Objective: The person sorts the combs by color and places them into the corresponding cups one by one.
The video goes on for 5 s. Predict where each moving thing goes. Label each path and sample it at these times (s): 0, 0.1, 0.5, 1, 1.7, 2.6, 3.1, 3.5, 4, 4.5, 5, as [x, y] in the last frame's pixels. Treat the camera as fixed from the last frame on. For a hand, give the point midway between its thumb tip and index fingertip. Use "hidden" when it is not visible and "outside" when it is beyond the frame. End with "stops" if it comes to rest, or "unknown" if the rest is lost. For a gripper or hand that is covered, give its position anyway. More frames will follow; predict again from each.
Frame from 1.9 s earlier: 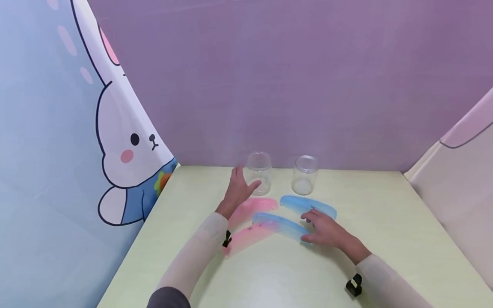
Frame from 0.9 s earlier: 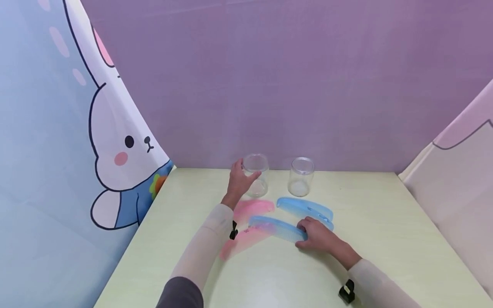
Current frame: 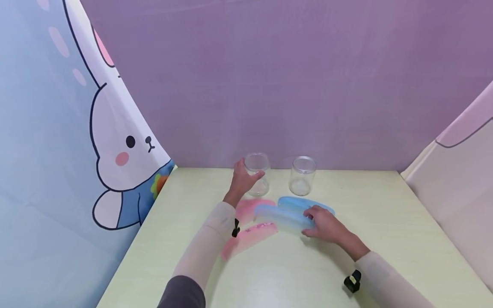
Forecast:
blue comb: [284, 216] [285, 213] [293, 202] [290, 177] [278, 160] [259, 162] stops
right hand: [302, 225] [303, 223] [310, 210] [307, 188] [291, 165] [304, 166] [310, 177] [314, 190] [317, 209] [320, 217] [320, 217]

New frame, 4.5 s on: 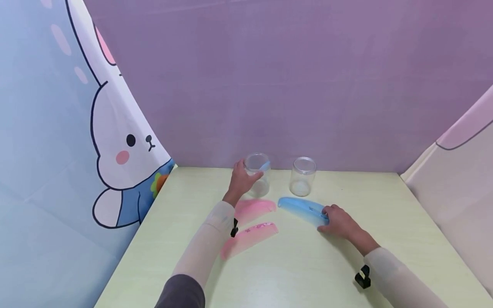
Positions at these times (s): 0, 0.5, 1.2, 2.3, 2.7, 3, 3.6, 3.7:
blue comb with printed pattern: [308, 211] [308, 211] [307, 204] [295, 180] [292, 175] [288, 170] [279, 160] [276, 159]
right hand: [320, 221] [319, 221] [320, 212] [308, 191] [306, 184] [304, 178] [291, 154] [290, 152]

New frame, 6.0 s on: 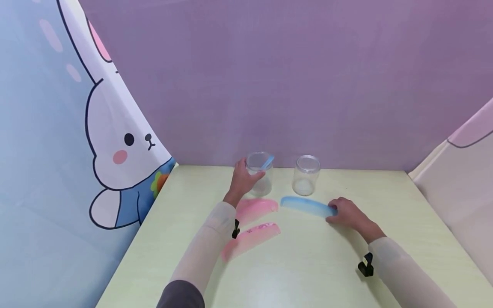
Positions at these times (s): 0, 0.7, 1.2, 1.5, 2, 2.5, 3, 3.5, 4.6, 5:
blue comb: [310, 206] [313, 205] [315, 199] [313, 194] [308, 184] [300, 175] [295, 167] [284, 159] [262, 171] [262, 171]
left hand: [254, 165] [254, 165] [254, 166] [254, 166] [254, 166] [254, 166] [254, 165] [253, 165] [247, 169] [238, 191]
right hand: [327, 214] [330, 214] [331, 209] [330, 205] [324, 195] [318, 186] [313, 172] [297, 154] [309, 155] [314, 160]

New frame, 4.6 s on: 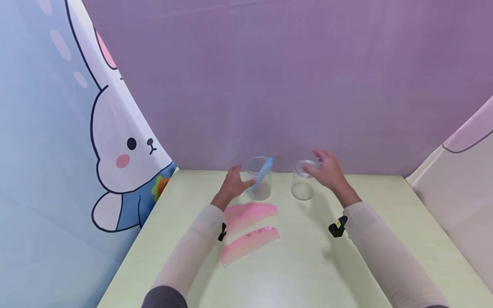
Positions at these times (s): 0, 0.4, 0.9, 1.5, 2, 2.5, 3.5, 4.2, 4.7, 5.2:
pink comb: [247, 216] [247, 216] [247, 216] [246, 218] [246, 218] [247, 216] [262, 190] [280, 179] [283, 176] [287, 174]
left hand: [246, 172] [238, 194] [231, 224] [228, 232] [227, 233] [228, 228] [243, 205] [258, 194] [262, 190] [269, 186]
right hand: [307, 158] [312, 163] [307, 173] stops

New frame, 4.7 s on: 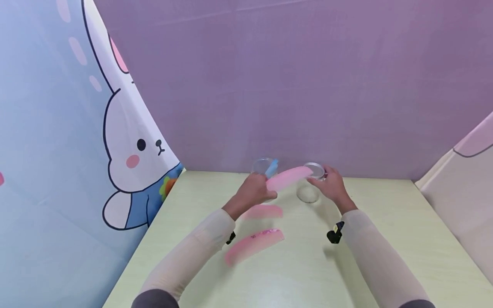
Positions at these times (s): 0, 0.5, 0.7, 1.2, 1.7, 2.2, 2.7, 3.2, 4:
pink comb: [287, 178] [291, 175] [293, 174] [299, 170] [309, 175] stops
left hand: [267, 192] [274, 188] [276, 185] [288, 169] [290, 168] [276, 183] [265, 194] [252, 202] [235, 219]

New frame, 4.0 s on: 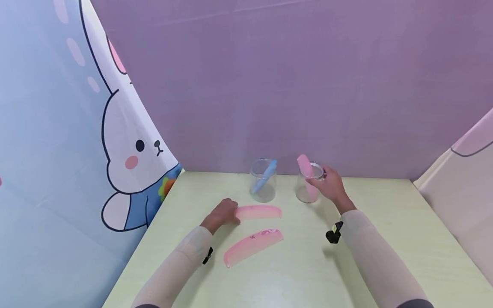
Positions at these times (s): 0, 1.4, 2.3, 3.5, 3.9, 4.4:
pink comb: [256, 212] [256, 211] [265, 199] [280, 175] [282, 176] [286, 164]
left hand: [234, 219] [233, 218] [242, 208] [257, 181] [261, 177] [265, 164]

